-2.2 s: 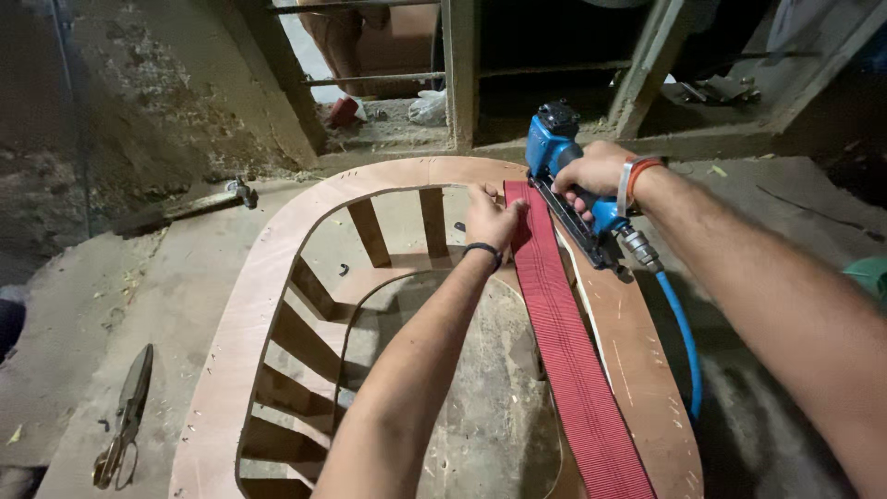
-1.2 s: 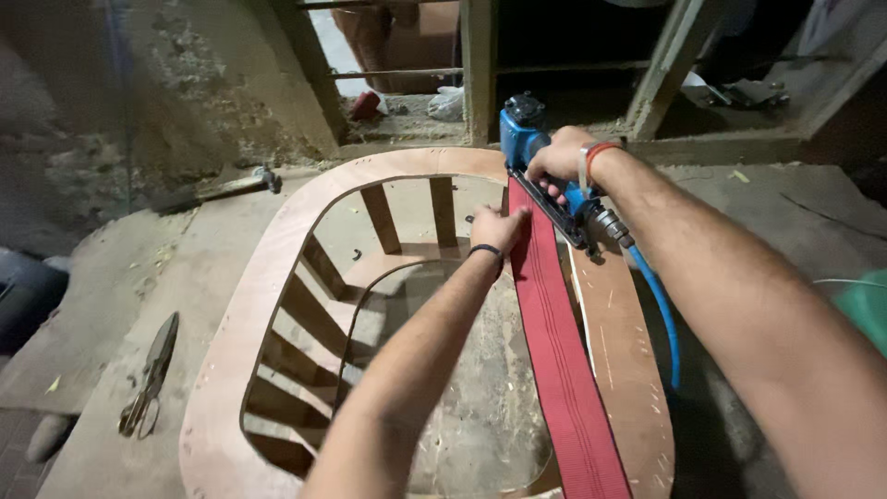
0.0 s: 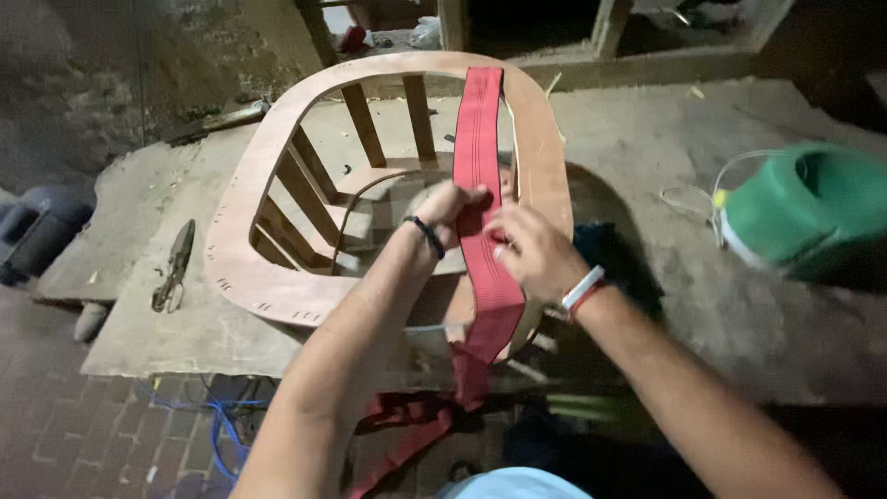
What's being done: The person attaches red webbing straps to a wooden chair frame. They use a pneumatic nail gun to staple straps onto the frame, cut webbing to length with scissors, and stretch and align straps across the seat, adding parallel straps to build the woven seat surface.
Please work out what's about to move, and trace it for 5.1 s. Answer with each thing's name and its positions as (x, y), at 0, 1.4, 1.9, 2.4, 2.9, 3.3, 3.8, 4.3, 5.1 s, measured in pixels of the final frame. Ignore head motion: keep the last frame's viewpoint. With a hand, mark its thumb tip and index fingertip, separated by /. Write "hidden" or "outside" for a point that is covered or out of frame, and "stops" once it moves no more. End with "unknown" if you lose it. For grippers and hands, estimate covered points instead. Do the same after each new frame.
blue pneumatic staple gun: (599, 256) (599, 256) (599, 256) (599, 256) (599, 256) (599, 256) (646, 268) (596, 279) (568, 280)
red webbing strap: (481, 215) (480, 197) (484, 186) (489, 197) (488, 205) (480, 200) (487, 203) (495, 191) (493, 175)
left hand: (486, 184)/(504, 183) (500, 300)/(513, 316) (511, 289)/(520, 298) (519, 302)/(528, 301) (519, 315)/(530, 320) (509, 320)/(519, 327) (519, 318)/(534, 326) (541, 312)/(554, 320) (545, 310)/(553, 321)
right hand: (502, 243)/(496, 227) (497, 228)/(505, 229) (516, 216)/(504, 207) (442, 206)/(468, 142) (602, 254)/(612, 258) (605, 283)/(614, 279) (628, 283)/(634, 271) (576, 308)/(594, 309) (554, 307)/(585, 313)

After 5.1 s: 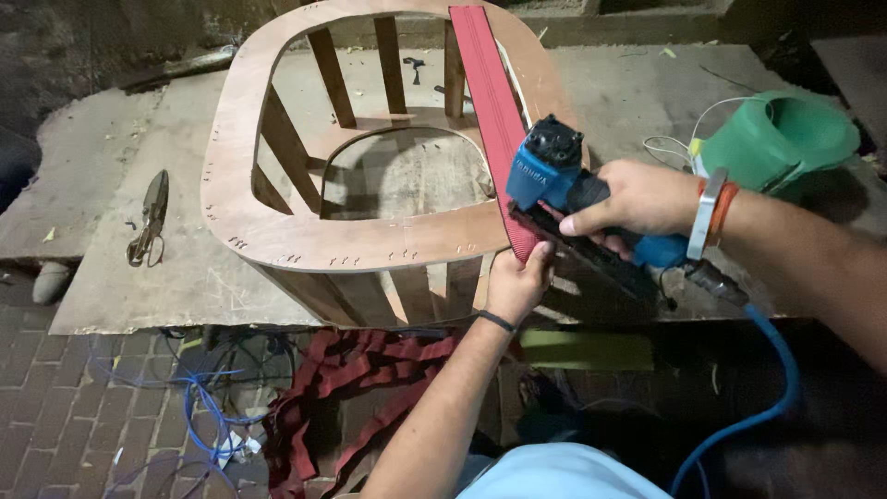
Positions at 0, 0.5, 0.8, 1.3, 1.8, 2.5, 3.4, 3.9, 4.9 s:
blue pneumatic staple gun: (582, 204) (514, 70) (508, 65) (524, 79) stops
large brass-handled scissors: (150, 220) (150, 220) (150, 220) (150, 220) (150, 220) (174, 216) (404, 188) (601, 214) (575, 203)
left hand: (545, 247)/(552, 259) (520, 251)/(523, 251) (432, 266)/(433, 260) (212, 261)/(221, 259) (200, 255)/(175, 245) (192, 226)/(194, 229) (439, 199)/(434, 208) (520, 260)/(494, 256) (508, 260)/(516, 254)
right hand: (569, 230)/(597, 235) (505, 95)/(496, 56) (485, 106)/(480, 61) (359, 224)/(335, 195) (206, 222)/(210, 181) (212, 233)/(222, 194) (467, 271)/(423, 256) (608, 268)/(615, 267) (594, 243)/(610, 195)

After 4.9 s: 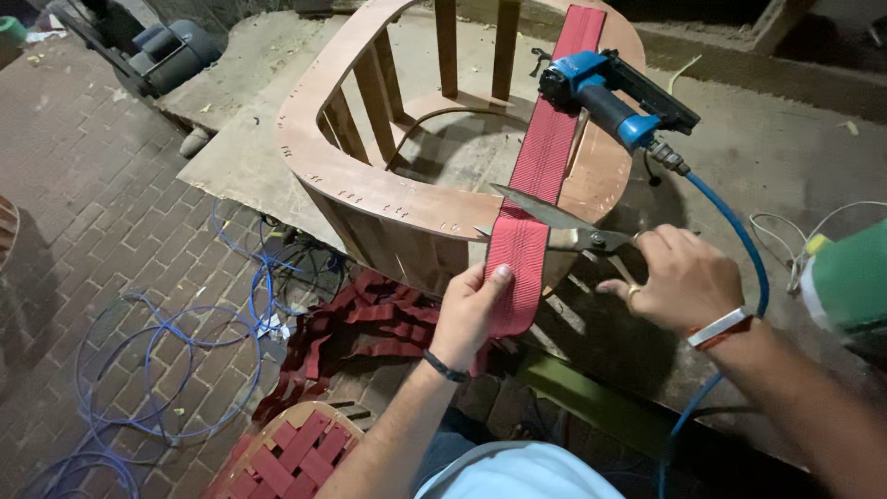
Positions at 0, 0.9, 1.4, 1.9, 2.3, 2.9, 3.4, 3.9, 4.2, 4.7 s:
large brass-handled scissors: (589, 240) (503, 184) (275, 101) (311, 160) (300, 158) stops
red webbing strap: hidden (359, 225) (221, 181) (173, 197) (207, 152) (245, 230) (206, 373) (144, 473) outside (89, 481)
left hand: (504, 268)/(519, 267) (338, 209)/(355, 204) (201, 165)/(217, 171) (152, 186)/(173, 181) (181, 121)/(204, 118) (282, 267)/(299, 261) (238, 335)/(231, 330) outside outside outside
right hand: (604, 290)/(644, 249) (506, 228)/(531, 231) (247, 110)/(248, 113) (297, 180)/(300, 171) (224, 215)/(211, 210) (233, 188)/(222, 201) (227, 304)/(221, 341) (245, 418)/(251, 418) (237, 423)/(240, 416) (227, 422)/(223, 415)

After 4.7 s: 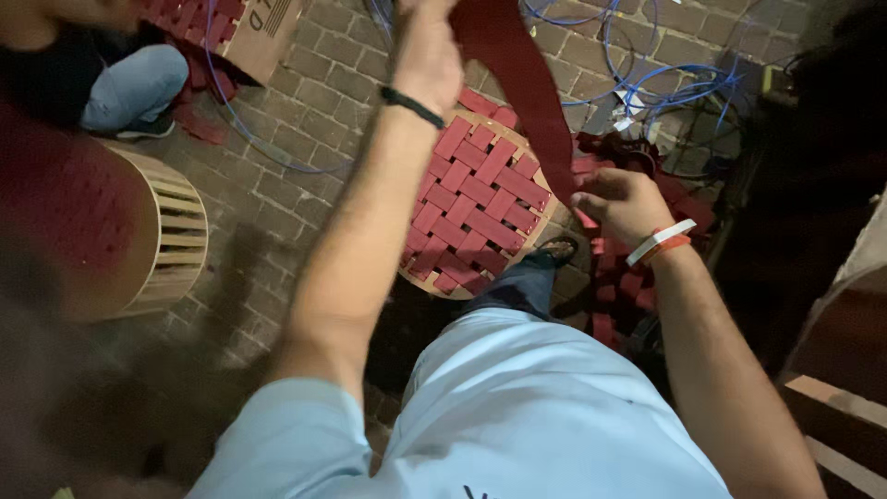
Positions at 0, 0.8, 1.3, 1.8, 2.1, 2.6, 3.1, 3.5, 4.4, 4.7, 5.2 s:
red webbing strap: (524, 83) outside outside outside outside outside outside outside outside stops
right hand: (576, 200)/(580, 186) outside outside outside outside outside outside outside outside outside outside

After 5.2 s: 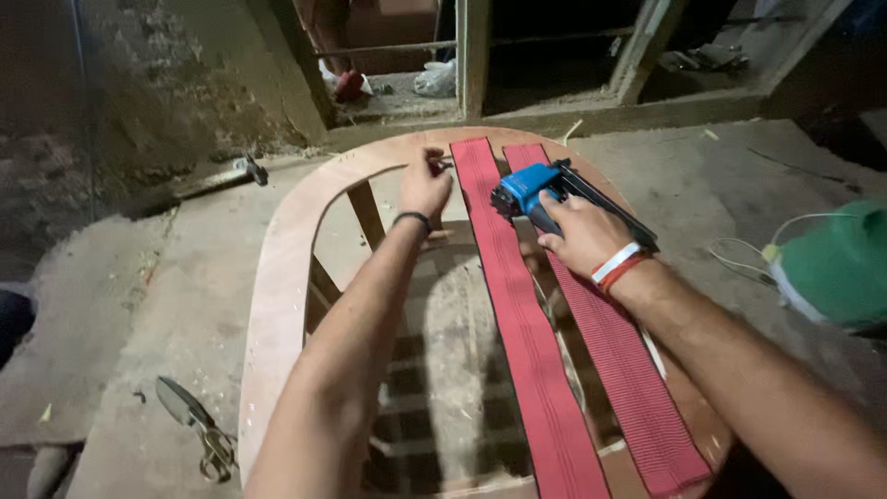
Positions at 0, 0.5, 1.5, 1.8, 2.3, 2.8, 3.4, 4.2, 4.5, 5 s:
blue pneumatic staple gun: (561, 205) (576, 222) (576, 222) (576, 222) (576, 222) (567, 214) (713, 387) outside outside (619, 312)
red webbing strap: (525, 319) (511, 316) (498, 272) (505, 293) (511, 308) (514, 310) (529, 309) (538, 312) (534, 305) (539, 336)
left hand: (449, 170)/(437, 157) (520, 273)/(534, 274) (549, 382)/(559, 397) (569, 447)/(584, 460) (578, 477)/(591, 493) (591, 491)/outside outside (623, 496)/outside outside outside
right hand: (541, 243)/(544, 196) outside/(590, 389) (558, 406)/(567, 343) (584, 441)/(578, 362) (593, 458)/(582, 367) (542, 266)/(553, 214) (695, 413)/(695, 397) outside outside (630, 335)/(606, 272)

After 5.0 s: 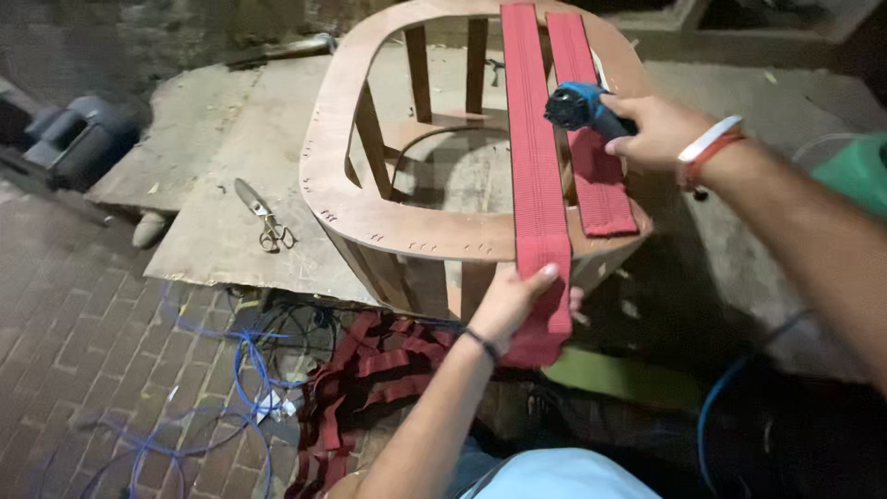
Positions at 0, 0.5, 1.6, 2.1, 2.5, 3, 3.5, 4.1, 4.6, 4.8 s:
blue pneumatic staple gun: (599, 116) (584, 88) (595, 113) stops
large brass-handled scissors: (266, 216) (266, 216) (262, 213) (273, 207) (234, 154) (448, 210) (655, 232) (655, 241) (605, 249) (612, 255)
red webbing strap: (535, 152) (526, 150) (526, 150) (526, 150) (526, 150) (526, 150) (515, 167) (516, 164) (525, 167) (526, 166)
left hand: (553, 267)/(565, 267) (484, 235)/(482, 225) (285, 221)/(267, 222) (287, 215)/(292, 210) (240, 152)/(260, 174) (479, 220)/(481, 231) (519, 283)/(471, 269) (506, 259)/(514, 259) (521, 273)/(530, 271) (521, 275)/(531, 273)
right hand: (608, 150)/(600, 96) (561, 126)/(556, 84) (284, 231)/(298, 154) (304, 231)/(316, 157) (317, 218)/(317, 208) (465, 310)/(439, 283) (671, 285)/(703, 252) (690, 280)/(713, 238) (636, 288)/(660, 261) (645, 282)/(661, 266)

